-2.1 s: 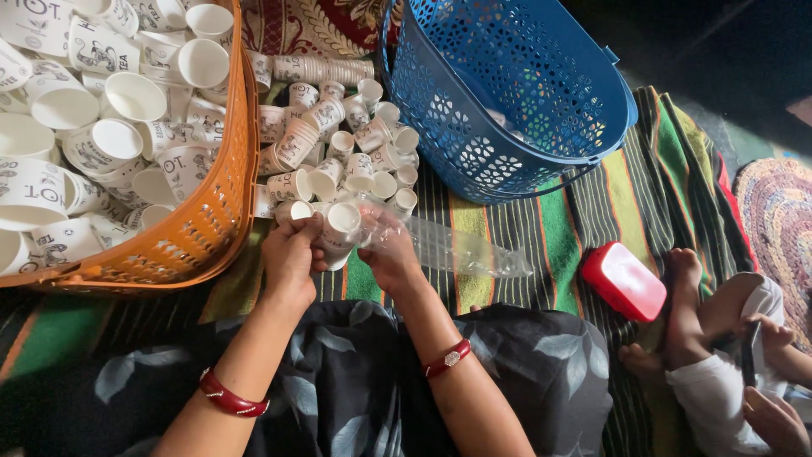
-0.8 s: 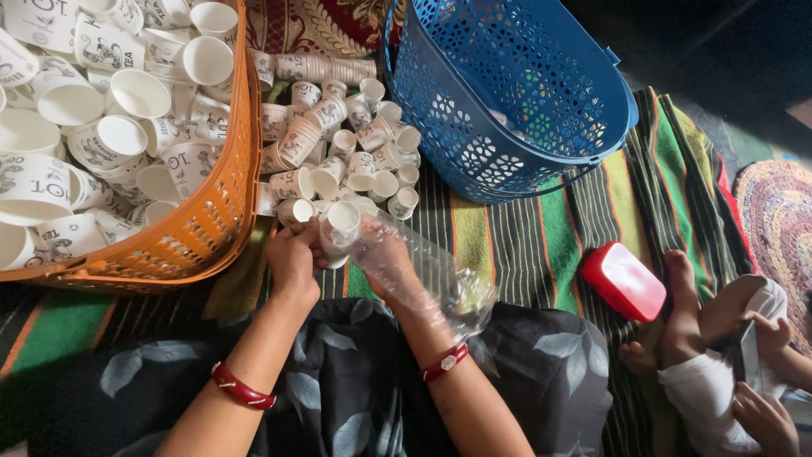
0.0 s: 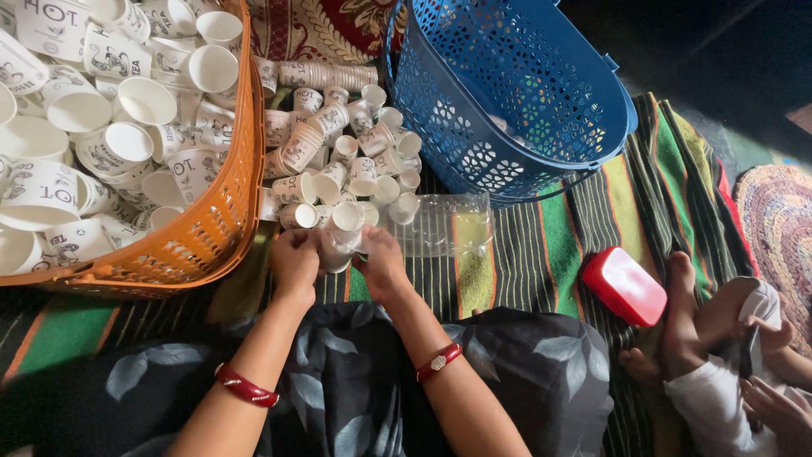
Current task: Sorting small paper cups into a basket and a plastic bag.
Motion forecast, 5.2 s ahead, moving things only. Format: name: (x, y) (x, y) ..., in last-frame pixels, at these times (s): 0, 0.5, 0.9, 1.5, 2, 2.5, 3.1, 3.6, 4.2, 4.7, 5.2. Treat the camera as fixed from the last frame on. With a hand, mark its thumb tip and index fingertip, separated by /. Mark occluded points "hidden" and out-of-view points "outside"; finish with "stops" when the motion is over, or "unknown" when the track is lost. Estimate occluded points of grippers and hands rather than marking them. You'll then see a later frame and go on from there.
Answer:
stack of small paper cups: (341, 235) (347, 237) (339, 232) (354, 237) (351, 242) (348, 241) (346, 235) (351, 236) (344, 233) (345, 234) (324, 205)
clear plastic sleeve bag: (419, 228) (427, 228) (416, 209) (389, 225) (364, 226) (357, 229) (348, 224) (352, 227) (344, 231) (345, 230) (312, 200)
left hand: (315, 229)/(315, 236) (370, 262)/(343, 206) (357, 255)/(341, 216) (355, 252)/(355, 218) (351, 279)/(343, 210) (355, 262)/(346, 216) (353, 263)/(342, 224) (334, 262)/(333, 229) (359, 258)/(343, 214) (358, 259)/(343, 221) (345, 222)/(326, 194)
right hand: (362, 233)/(361, 229) (360, 239)/(362, 231) (360, 266)/(362, 209) (326, 269)/(338, 216) (332, 266)/(336, 231) (332, 264)/(334, 237) (338, 283)/(354, 191) (325, 257)/(338, 222) (324, 256)/(335, 217) (328, 256)/(334, 229) (339, 242)/(362, 203)

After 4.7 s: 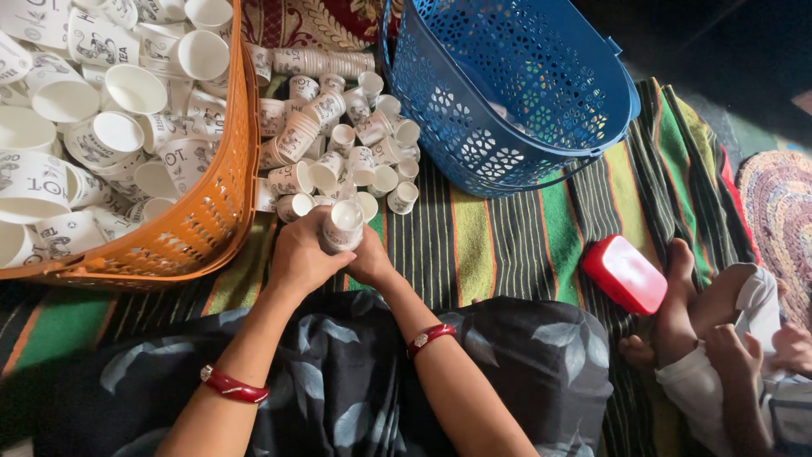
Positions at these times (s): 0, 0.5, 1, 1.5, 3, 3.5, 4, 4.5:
stack of small paper cups: (341, 227) (319, 198) (349, 197) (381, 190) (356, 238) (345, 239) (348, 234) (352, 231)
clear plastic sleeve bag: (341, 223) (306, 193) (339, 197) (381, 190) (359, 222) (346, 223) (348, 224) (352, 228)
left hand: (355, 253)/(339, 214) (340, 216)/(321, 187) (338, 200)/(342, 187) (384, 226)/(356, 169) (358, 234)/(346, 197) (325, 223)/(328, 203) (344, 219)/(332, 191) (373, 255)/(361, 221)
right hand: (325, 250)/(330, 222) (335, 236)/(358, 196) (407, 212)/(421, 175) (373, 204)/(389, 141) (367, 215)/(366, 190) (357, 220)/(373, 192) (345, 249)/(356, 219) (353, 252)/(365, 200)

